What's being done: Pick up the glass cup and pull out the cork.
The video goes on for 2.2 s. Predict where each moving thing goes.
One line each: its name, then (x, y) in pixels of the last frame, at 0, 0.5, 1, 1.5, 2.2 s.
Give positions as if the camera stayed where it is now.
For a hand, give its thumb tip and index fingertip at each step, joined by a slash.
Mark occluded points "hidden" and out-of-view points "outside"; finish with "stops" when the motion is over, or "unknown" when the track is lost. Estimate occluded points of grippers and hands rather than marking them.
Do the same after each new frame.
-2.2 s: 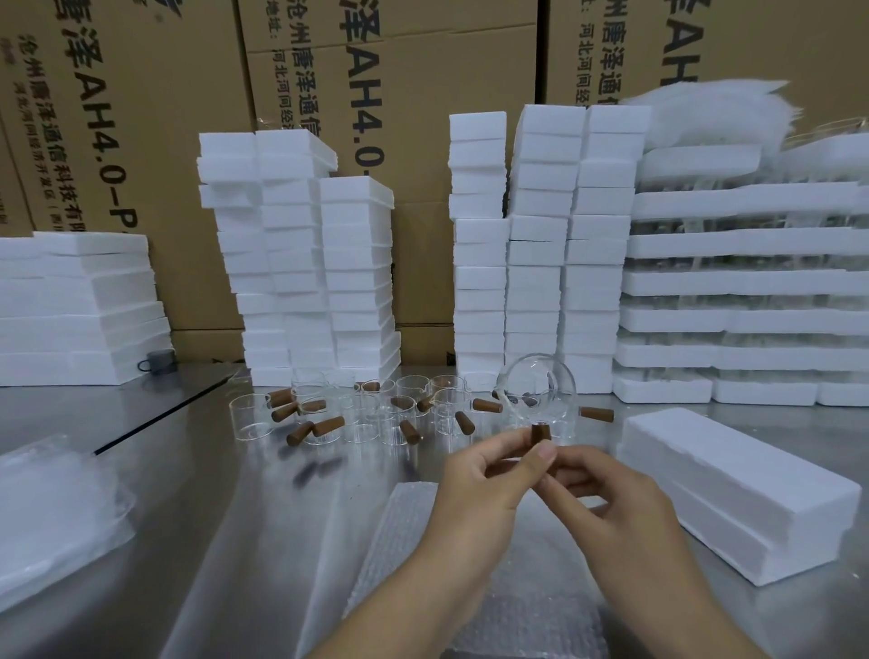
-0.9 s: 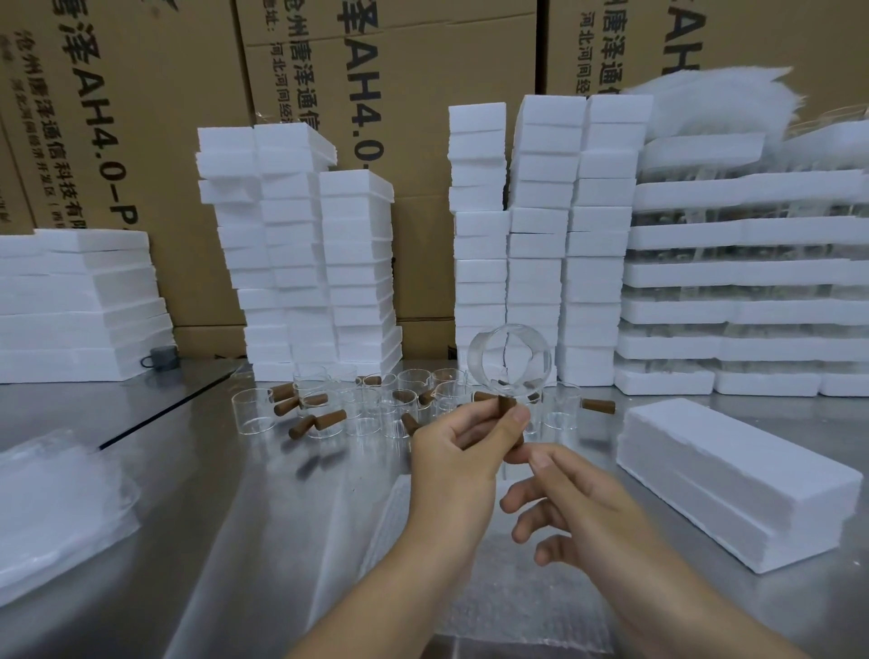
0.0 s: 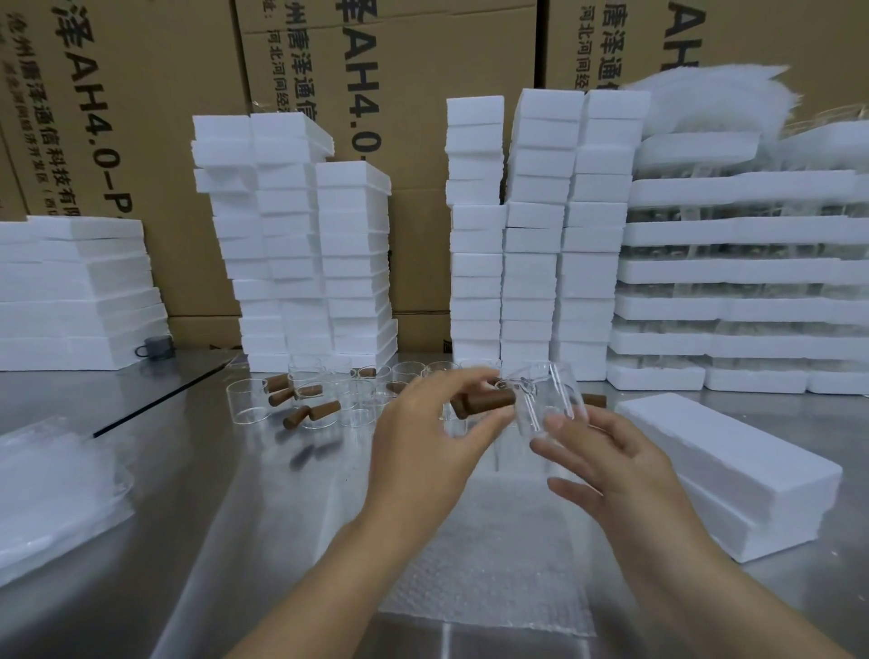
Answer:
glass cup with wooden handle: (540, 398) (527, 388) (542, 393) (524, 425) (528, 431)
left hand: (511, 410)/(495, 371) (530, 422)/(501, 355) (537, 431)/(518, 358) (538, 462)/(535, 377) (516, 430)/(514, 418)
right hand: (540, 426)/(556, 408) (550, 406)/(523, 414) (570, 400)/(511, 425) (519, 447)/(515, 433) (548, 433)/(517, 435)

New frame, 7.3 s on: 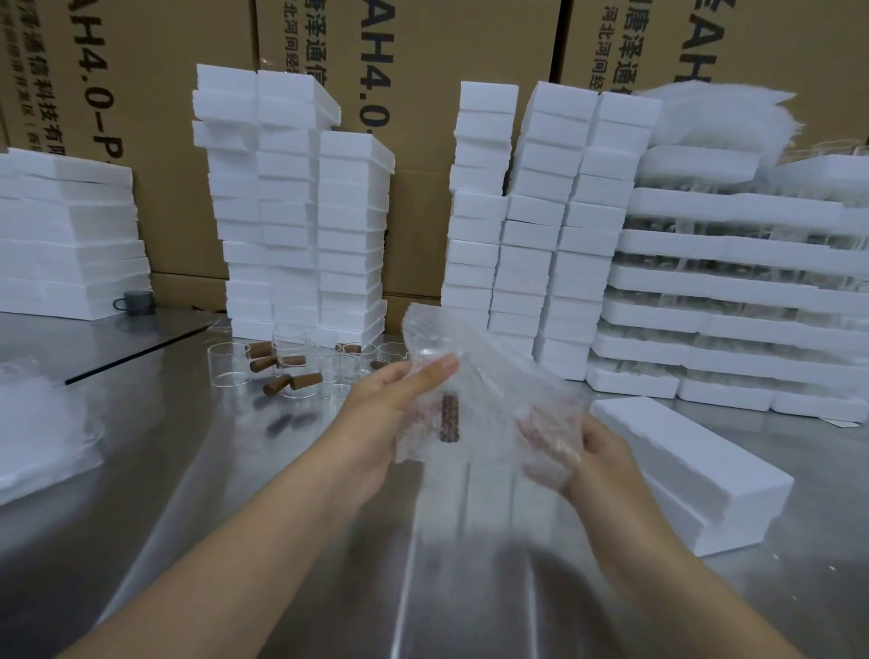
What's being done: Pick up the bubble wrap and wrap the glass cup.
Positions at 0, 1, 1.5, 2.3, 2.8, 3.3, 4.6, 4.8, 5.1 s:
glass cup with wooden handle: hidden (482, 420) (502, 452) (461, 439) (484, 457) (491, 441) (479, 418) (483, 415) (487, 419)
bubble wrap sheet: hidden (542, 400) (533, 427) (469, 426) (493, 437) (493, 427) (483, 415) (485, 414) (495, 419)

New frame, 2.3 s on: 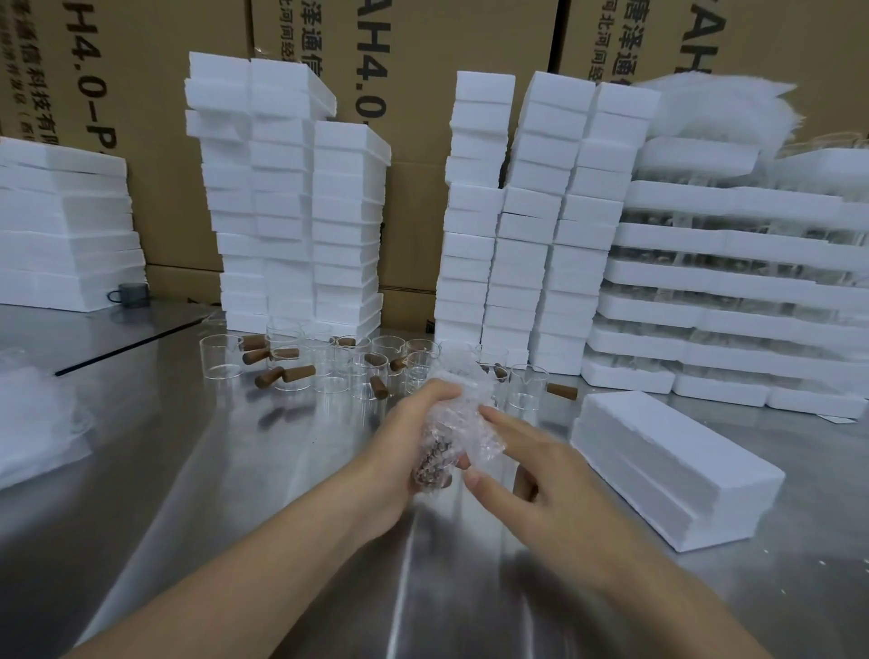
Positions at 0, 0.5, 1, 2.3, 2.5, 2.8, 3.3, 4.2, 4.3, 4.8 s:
glass cup with wooden handle: (451, 432) (473, 449) (480, 433) (469, 410) (473, 408) (476, 412) (479, 408) (468, 429) (470, 433) (441, 422)
bubble wrap sheet: (458, 419) (482, 429) (482, 419) (473, 407) (475, 406) (484, 412) (491, 404) (468, 419) (470, 423) (440, 415)
left hand: (466, 388)/(483, 414) (511, 411)/(510, 420) (501, 395)/(510, 408) (483, 441)/(472, 367) (488, 440)/(473, 368) (509, 454)/(489, 377) (507, 436)/(491, 380) (474, 434)/(489, 386) (475, 435)/(489, 384) (431, 367)/(470, 388)
right hand: (462, 474)/(455, 417) (507, 446)/(512, 473) (517, 417)/(503, 399) (501, 424)/(503, 401) (517, 412)/(514, 408) (533, 401)/(523, 399) (539, 399)/(535, 407) (507, 413)/(508, 372) (504, 414)/(503, 377) (490, 426)/(488, 391)

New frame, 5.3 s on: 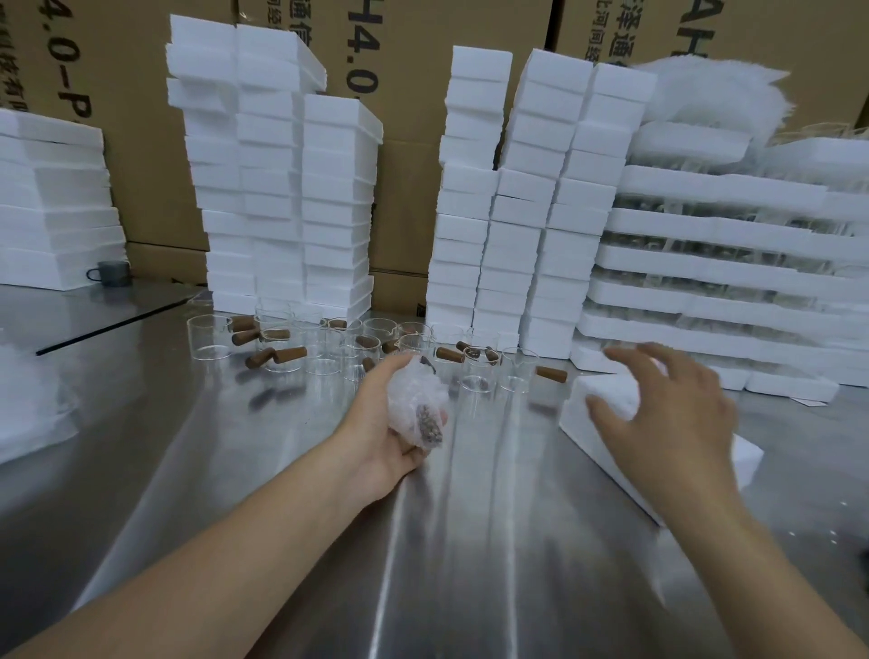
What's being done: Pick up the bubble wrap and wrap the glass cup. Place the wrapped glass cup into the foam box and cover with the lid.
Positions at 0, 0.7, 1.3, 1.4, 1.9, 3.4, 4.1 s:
glass cup with wooden handle: (417, 404) (320, 343) (381, 355) (392, 351) (455, 372) (452, 421) (464, 427)
bubble wrap sheet: (417, 401) (317, 342) (379, 351) (391, 346) (454, 367) (447, 418) (458, 421)
white foam box base: (668, 432) (668, 432) (471, 480) (462, 479) (468, 466) stops
left hand: (418, 356)/(438, 384) (284, 315)/(352, 338) (394, 316)/(374, 319) (410, 319)/(390, 317) (467, 354)/(446, 337) (414, 356)/(417, 363) (422, 402)/(427, 404)
right hand: (591, 395)/(609, 351) (539, 433)/(545, 422) (501, 445)/(501, 427) (496, 445)/(503, 425) (481, 419)/(496, 431) (610, 445)/(624, 414) (507, 434)/(507, 451)

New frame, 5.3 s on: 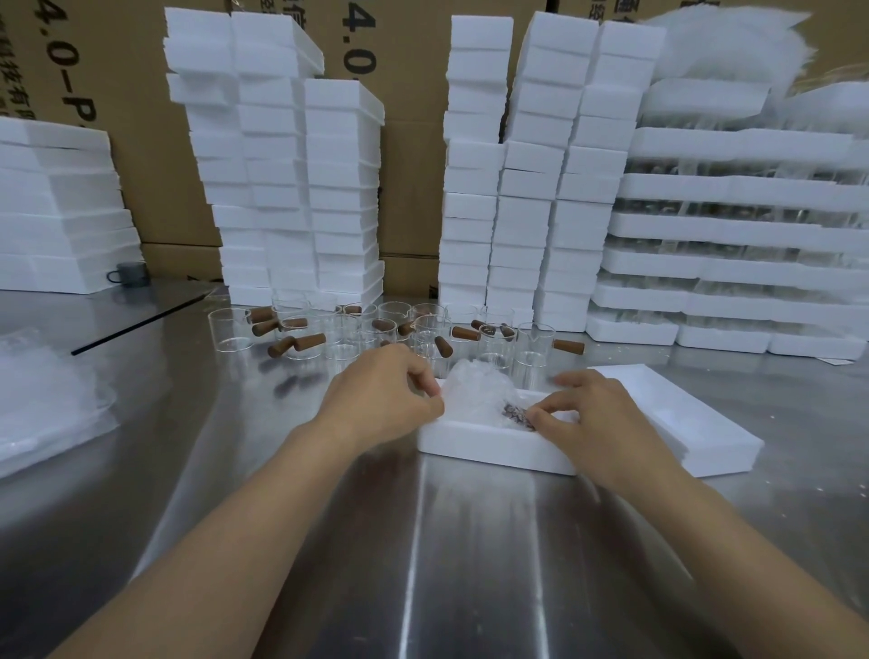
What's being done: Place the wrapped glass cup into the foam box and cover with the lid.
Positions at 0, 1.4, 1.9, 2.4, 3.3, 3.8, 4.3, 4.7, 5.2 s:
white foam box lid: (673, 419) (673, 419) (673, 419) (646, 408) (550, 323) (526, 355) (517, 384) (513, 389) (511, 395)
left hand: (440, 400)/(444, 395) (434, 398)/(440, 406) (443, 368)/(428, 387) (446, 362)/(436, 385) (484, 345)/(453, 296) (455, 382)/(451, 337) (449, 407)/(451, 359) (436, 418)/(446, 370) (432, 427)/(449, 375)
right hand: (525, 406)/(522, 415) (524, 401)/(518, 407) (549, 394)/(550, 405) (639, 421)/(638, 415) (569, 339)/(559, 341) (610, 330)/(596, 349) (593, 375)/(585, 384) stops

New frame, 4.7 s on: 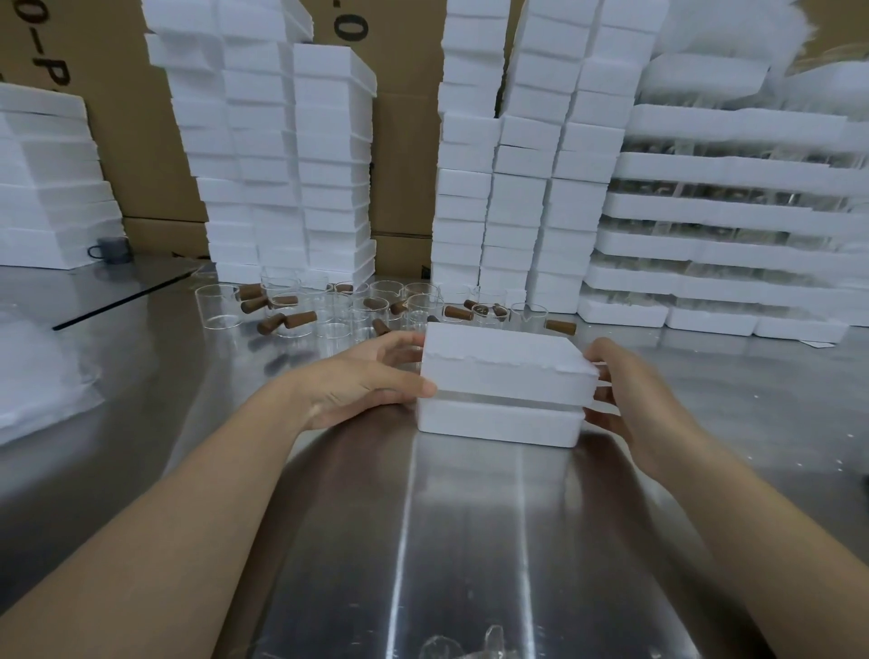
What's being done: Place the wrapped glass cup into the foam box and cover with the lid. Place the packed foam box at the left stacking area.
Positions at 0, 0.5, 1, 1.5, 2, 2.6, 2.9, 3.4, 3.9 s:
white foam box base: (500, 419) (500, 419) (497, 420) (493, 417) (480, 389) (455, 388) (483, 375) (526, 394) (478, 252)
white foam box lid: (508, 364) (507, 370) (504, 371) (500, 368) (496, 349) (466, 359) (491, 343) (541, 369) (488, 221)
left hand: (429, 395)/(440, 348) (425, 404)/(442, 353) (440, 346)/(449, 355) (439, 335)/(448, 365) (445, 313)/(446, 313) (432, 273)/(427, 282) (473, 303)/(451, 279) (533, 331)/(491, 293) (469, 255)/(445, 243)
right hand: (584, 358)/(575, 363) (584, 357)/(577, 366) (574, 349)/(563, 340) (564, 350)/(552, 362) (565, 354)/(545, 360) (472, 397)/(465, 370) (490, 330)/(484, 321) (550, 319)/(530, 330) (609, 304)/(603, 303)

